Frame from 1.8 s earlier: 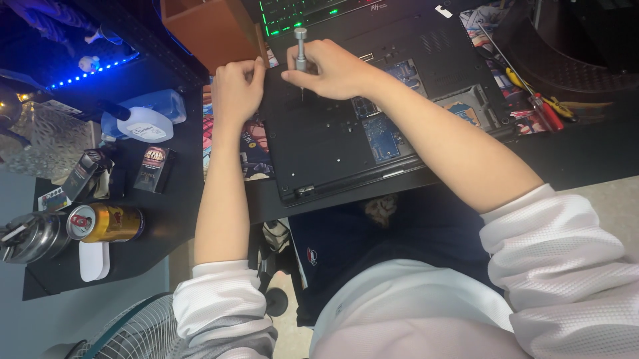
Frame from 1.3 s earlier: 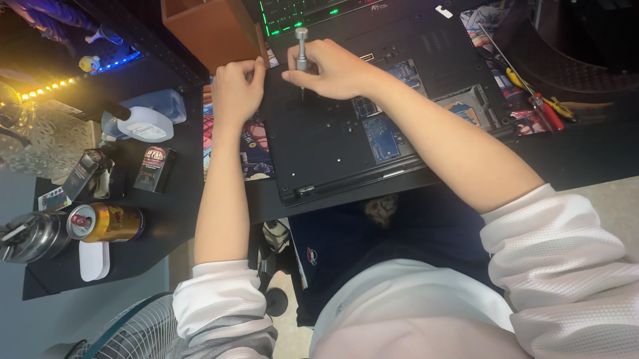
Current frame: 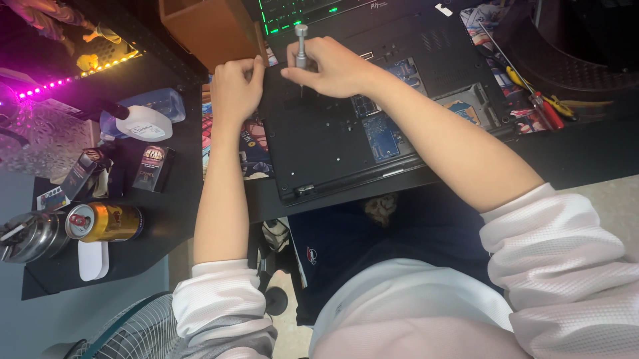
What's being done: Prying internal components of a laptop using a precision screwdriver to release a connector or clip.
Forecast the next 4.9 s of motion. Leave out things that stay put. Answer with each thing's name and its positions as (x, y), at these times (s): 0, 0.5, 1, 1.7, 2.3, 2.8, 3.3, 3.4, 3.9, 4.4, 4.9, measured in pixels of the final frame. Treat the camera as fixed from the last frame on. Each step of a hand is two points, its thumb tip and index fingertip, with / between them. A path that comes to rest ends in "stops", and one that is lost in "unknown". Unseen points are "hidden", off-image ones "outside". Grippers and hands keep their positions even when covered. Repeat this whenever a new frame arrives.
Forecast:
silver precision screwdriver: (302, 59) (301, 58) (302, 59) (303, 59) (303, 59) (302, 60) (303, 59) (303, 60) (303, 59) (311, 44) (313, 54)
right hand: (283, 73)/(300, 78) (282, 71)/(299, 76) (283, 72)/(300, 78) (285, 72)/(302, 79) (285, 72)/(302, 79) (285, 73)/(302, 79) (284, 73)/(302, 79) (284, 72)/(302, 79) (283, 72)/(301, 78) (289, 55)/(307, 69) (295, 67)/(318, 76)

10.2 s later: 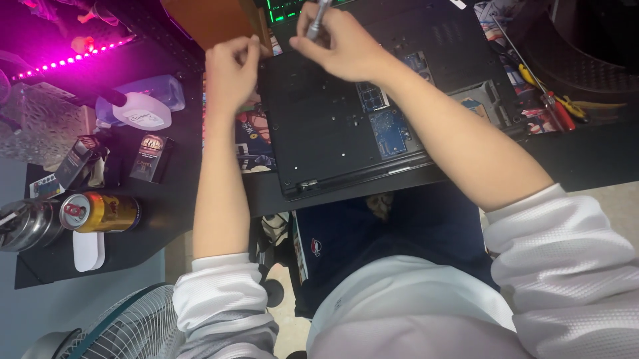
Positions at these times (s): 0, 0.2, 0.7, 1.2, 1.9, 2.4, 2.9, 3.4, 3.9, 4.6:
silver precision screwdriver: (313, 30) (302, 42) (302, 43) (268, 14) (263, 31) stops
left hand: (256, 37)/(270, 57) (270, 40)/(277, 43) (233, 28)/(281, 54) (211, 27)/(273, 48) (247, 25)/(270, 39) (227, 14)/(255, 65) (242, 25)/(254, 73) (244, 26)/(246, 72) stops
right hand: (290, 40)/(305, 43) (282, 55)/(296, 58) (282, 57)/(298, 60) (253, 29)/(259, 28) (250, 42)/(264, 47) (244, 48)/(265, 53) (251, 43)/(264, 47) stops

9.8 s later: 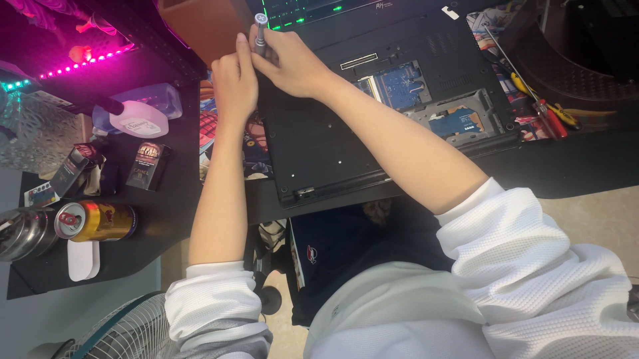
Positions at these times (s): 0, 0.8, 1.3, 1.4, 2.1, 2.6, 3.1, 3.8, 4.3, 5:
silver precision screwdriver: (260, 43) (259, 42) (260, 43) (260, 43) (269, 21) (300, 38) (294, 50) stops
left hand: (241, 38)/(243, 82) (243, 39)/(257, 77) (243, 40)/(258, 75) (243, 40)/(260, 72) (236, 40)/(278, 66) stops
right hand: (250, 54)/(259, 60) (250, 53)/(257, 59) (249, 53)/(257, 60) (250, 54)/(257, 60) (249, 25)/(261, 38) (282, 46)/(293, 54) (277, 66)/(290, 66) stops

